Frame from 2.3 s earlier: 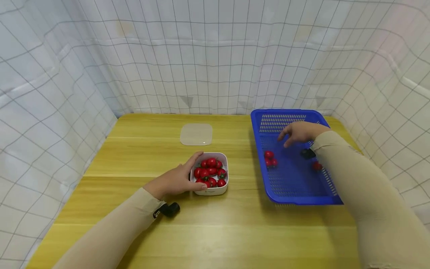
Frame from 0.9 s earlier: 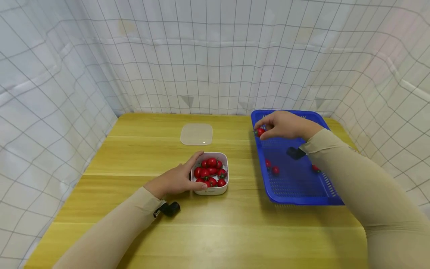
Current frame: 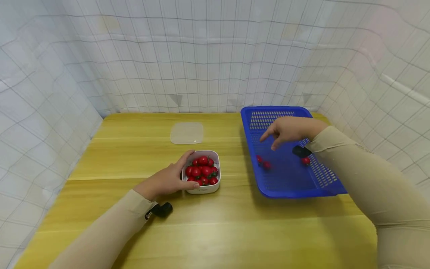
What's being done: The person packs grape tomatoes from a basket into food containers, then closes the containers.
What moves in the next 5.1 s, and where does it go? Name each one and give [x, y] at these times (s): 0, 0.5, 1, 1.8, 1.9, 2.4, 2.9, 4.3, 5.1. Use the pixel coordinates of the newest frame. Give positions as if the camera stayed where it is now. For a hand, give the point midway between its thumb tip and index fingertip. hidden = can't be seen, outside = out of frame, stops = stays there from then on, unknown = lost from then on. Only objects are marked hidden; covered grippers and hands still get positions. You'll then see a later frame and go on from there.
red grape tomato: [306, 161] [306, 161] [304, 160] [288, 151] [287, 149] [277, 144] [229, 146] [189, 176] [189, 176]
right hand: [259, 146] [293, 159] [300, 161] [299, 158] [298, 157] [270, 149] [222, 152] [262, 166] [259, 169]

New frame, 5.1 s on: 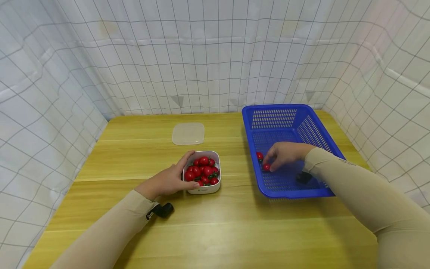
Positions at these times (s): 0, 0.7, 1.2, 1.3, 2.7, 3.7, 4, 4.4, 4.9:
red grape tomato: [266, 167] [262, 143] [216, 154] [211, 157] [207, 171] stops
red grape tomato: [260, 156] [260, 156] [260, 156] [260, 156] [260, 157] [260, 156] [260, 156] [262, 149] [259, 130]
right hand: [260, 169] [255, 148] [210, 157] [204, 160] [252, 158] [252, 160] [252, 160] [254, 153] [250, 136]

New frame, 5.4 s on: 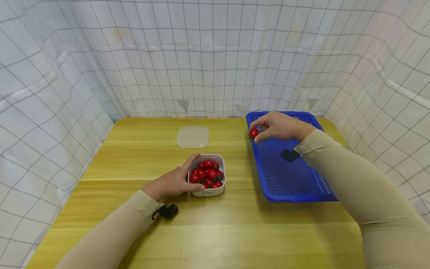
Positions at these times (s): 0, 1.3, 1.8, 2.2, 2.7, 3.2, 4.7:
red grape tomato: [253, 133] [220, 149] [210, 161] [207, 182] stops
left hand: [195, 169] [195, 169] [196, 169] [196, 170] [187, 155] [170, 131] [177, 141]
right hand: [244, 138] [213, 154] [203, 166] [200, 160] [196, 136] [194, 131] [195, 143]

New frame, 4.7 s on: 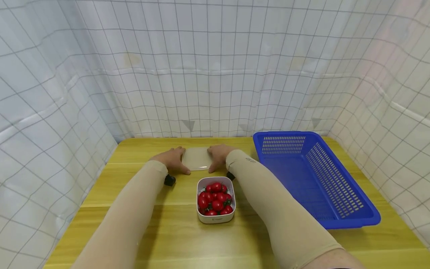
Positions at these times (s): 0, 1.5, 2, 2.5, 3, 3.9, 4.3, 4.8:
translucent plastic lid: [197, 158] [203, 149] [209, 156] [213, 163] [214, 167] [217, 178] stops
left hand: [182, 160] [186, 150] [188, 153] [192, 157] [193, 157] [195, 168] [195, 172] [194, 178]
right hand: [201, 162] [207, 148] [213, 154] [219, 161] [220, 160] [221, 164] [222, 167] [223, 175]

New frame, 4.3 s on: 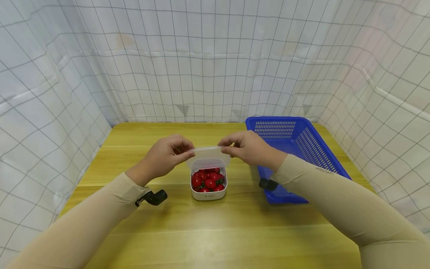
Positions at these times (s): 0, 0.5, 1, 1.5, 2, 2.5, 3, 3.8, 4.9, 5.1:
translucent plastic lid: [208, 158] [208, 159] [208, 161] [208, 165] [210, 169] [210, 173] [210, 175] stops
left hand: [188, 153] [187, 159] [188, 164] [189, 172] [189, 180] [189, 185] [189, 190] [187, 191] [190, 179] [191, 179]
right hand: [213, 149] [214, 156] [216, 161] [215, 168] [216, 173] [217, 176] [217, 176] [218, 179] [213, 175] [211, 170]

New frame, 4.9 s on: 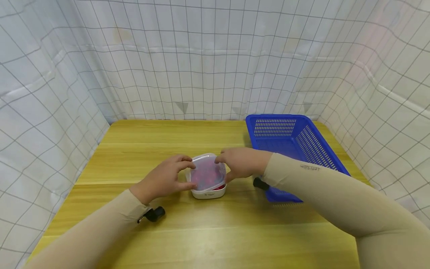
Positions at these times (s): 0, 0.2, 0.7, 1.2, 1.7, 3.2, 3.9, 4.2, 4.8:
left hand: [190, 178] [191, 178] [194, 176] [195, 171] stops

